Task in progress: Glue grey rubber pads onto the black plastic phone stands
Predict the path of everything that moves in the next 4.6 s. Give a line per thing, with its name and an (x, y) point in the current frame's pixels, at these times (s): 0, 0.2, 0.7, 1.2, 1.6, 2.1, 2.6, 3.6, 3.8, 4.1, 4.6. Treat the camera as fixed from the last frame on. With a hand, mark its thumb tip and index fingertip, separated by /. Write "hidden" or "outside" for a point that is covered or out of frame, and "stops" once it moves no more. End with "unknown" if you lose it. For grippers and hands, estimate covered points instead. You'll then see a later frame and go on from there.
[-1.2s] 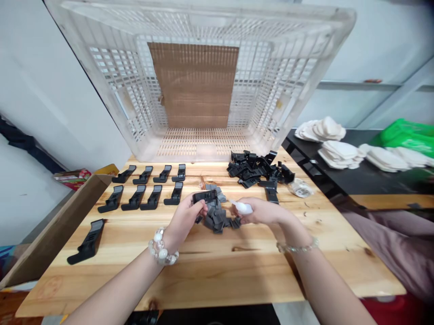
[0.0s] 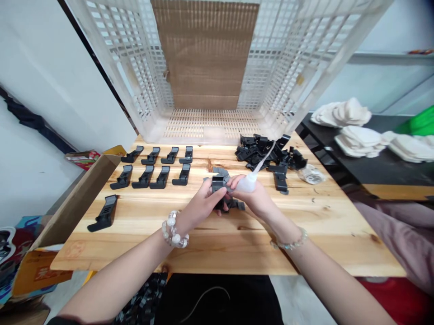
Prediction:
white glue bottle: (248, 183) (248, 184) (249, 179) (249, 178) (255, 181) (253, 177) (245, 178) (239, 185) stops
left hand: (229, 187)/(225, 187) (230, 191)/(225, 184) (226, 191)/(224, 178) (230, 191)/(225, 185) (225, 192)/(230, 192) (226, 194)/(231, 190) (224, 188)/(225, 183) (223, 188)/(231, 183) (223, 190)/(233, 186) (221, 191)/(232, 187) (227, 186)/(230, 179)
right hand: (229, 192)/(234, 189) (229, 194)/(233, 190) (231, 191)/(232, 182) (232, 189)/(233, 185) (238, 183)/(240, 179) (236, 186)/(239, 177) (231, 189)/(228, 178) (225, 196)/(230, 190) (225, 197)/(230, 191) (224, 200)/(231, 194) (229, 188)/(230, 181)

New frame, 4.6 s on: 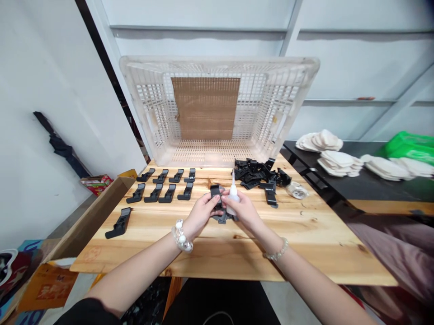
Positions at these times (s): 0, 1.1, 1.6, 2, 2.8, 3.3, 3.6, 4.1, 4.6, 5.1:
white glue bottle: (233, 197) (269, 180) (270, 181) (269, 182) (269, 183) (268, 183) (266, 184) (265, 185) (271, 179) (247, 187)
black plastic phone stand: (216, 195) (216, 201) (223, 214) (223, 215) (223, 216) (222, 216) (221, 215) (220, 213) (219, 208) (222, 202)
left hand: (221, 196)/(225, 192) (222, 199)/(226, 202) (230, 208)/(234, 216) (231, 210)/(233, 218) (232, 211)/(232, 217) (228, 211)/(233, 216) (228, 210)/(233, 215) (227, 208)/(233, 215) (224, 205)/(231, 209) (224, 202)/(229, 204)
right hand: (223, 196)/(225, 193) (262, 176)/(266, 180) (261, 180)/(267, 178) (259, 182)/(265, 178) (259, 183)/(265, 179) (258, 182)/(265, 178) (255, 183)/(263, 179) (253, 185)/(260, 181) (265, 175)/(271, 175) (241, 194)/(242, 185)

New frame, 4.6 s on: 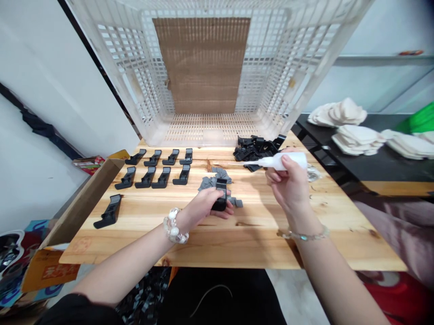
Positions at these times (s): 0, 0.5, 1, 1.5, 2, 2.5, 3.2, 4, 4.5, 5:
white glue bottle: (288, 162) (254, 172) (242, 185) (249, 179) (247, 181) (246, 182) (247, 181) (247, 179) (241, 182) (241, 183)
black plastic phone stand: (220, 195) (223, 189) (224, 190) (227, 195) (227, 196) (227, 197) (228, 196) (229, 197) (226, 201) (223, 203)
left hand: (226, 191)/(233, 195) (226, 188)/(231, 190) (230, 189)/(232, 192) (233, 195)/(236, 197) (234, 196)/(235, 196) (234, 196)/(237, 194) (235, 196)/(239, 192) (232, 197)/(233, 193) (229, 194)/(229, 193) (230, 191)/(227, 193)
right hand: (280, 157)/(286, 156) (247, 181)/(247, 168) (226, 192)/(229, 190) (231, 183)/(235, 181) (230, 183)/(233, 183) (230, 184)/(234, 185) (229, 184)/(236, 183) (229, 188)/(236, 183) (226, 192)/(232, 187) (225, 192)/(232, 187)

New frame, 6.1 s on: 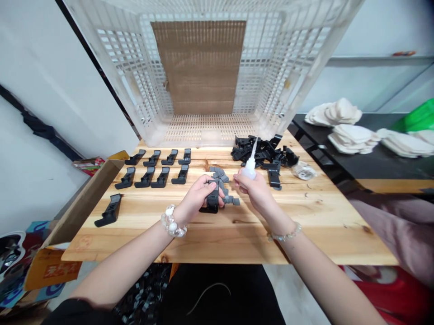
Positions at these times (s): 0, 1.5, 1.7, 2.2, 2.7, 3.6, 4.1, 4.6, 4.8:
white glue bottle: (249, 170) (256, 168) (256, 167) (255, 168) (252, 169) (249, 173) (252, 170) (259, 165) (261, 164)
black plastic phone stand: (212, 198) hidden (144, 206) stops
black plastic phone stand: (181, 175) (181, 175) (197, 171) (190, 178) (187, 180) hidden hidden hidden hidden
left hand: (220, 182)/(215, 185) (192, 180)/(177, 169) (203, 177)/(189, 168) (192, 185)/(184, 172) (183, 189)/(187, 173) (113, 320)/(120, 288) (131, 179)/(133, 165) (178, 148)/(169, 147) (198, 157)/(187, 151)
right hand: (232, 175)/(239, 177) (241, 171)/(247, 171) (241, 171)/(247, 171) (240, 172)/(245, 172) (238, 174)/(245, 174) (234, 180)/(239, 180) (237, 176)/(245, 175) (245, 170)/(250, 170) (246, 169)/(251, 169)

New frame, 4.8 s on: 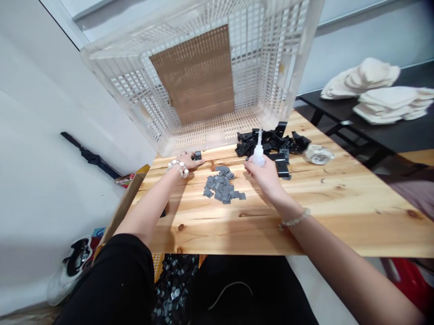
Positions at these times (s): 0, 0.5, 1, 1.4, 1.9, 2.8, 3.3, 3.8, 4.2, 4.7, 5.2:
white glue bottle: (258, 156) (262, 154) (258, 161) (258, 159) (256, 161) (255, 163) (255, 162) (255, 162) (255, 162) (249, 163) (249, 163)
black plastic phone stand: (182, 162) (182, 162) (182, 162) (182, 162) (201, 201) (171, 238) outside hidden hidden hidden hidden
black plastic phone stand: (197, 156) (197, 157) (187, 170) (181, 167) (200, 186) (204, 205) (204, 205) (204, 205) (209, 202) (108, 305) hidden
left hand: (204, 160)/(195, 156) (197, 169)/(197, 163) (190, 181)/(189, 176) (188, 179)/(183, 175) (204, 198)/(203, 193) (182, 249)/(177, 249) outside (166, 284)/(177, 281) (215, 210)/(216, 201) (123, 292)/(118, 271) (167, 212)/(156, 199)

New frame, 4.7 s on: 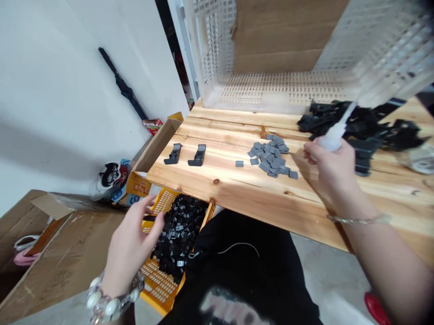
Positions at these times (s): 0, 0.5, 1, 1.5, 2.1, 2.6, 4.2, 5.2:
white glue bottle: (332, 138) (328, 139) (319, 141) (311, 141) (306, 141) hidden (303, 151) (306, 152)
black plastic phone stand: (198, 156) (199, 155) (210, 116) stops
black plastic phone stand: (174, 155) (177, 149) (198, 111) (196, 115) stops
left hand: (164, 212)/(160, 195) (204, 162)/(194, 146) (215, 120)/(208, 113) (229, 152)/(230, 142) (233, 177)/(230, 166) (233, 176)/(230, 166) unknown
right hand: (304, 147)/(312, 147) (304, 146)/(310, 147) (303, 145)/(307, 149) (299, 145)/(299, 147) (295, 141)/(300, 144) unknown

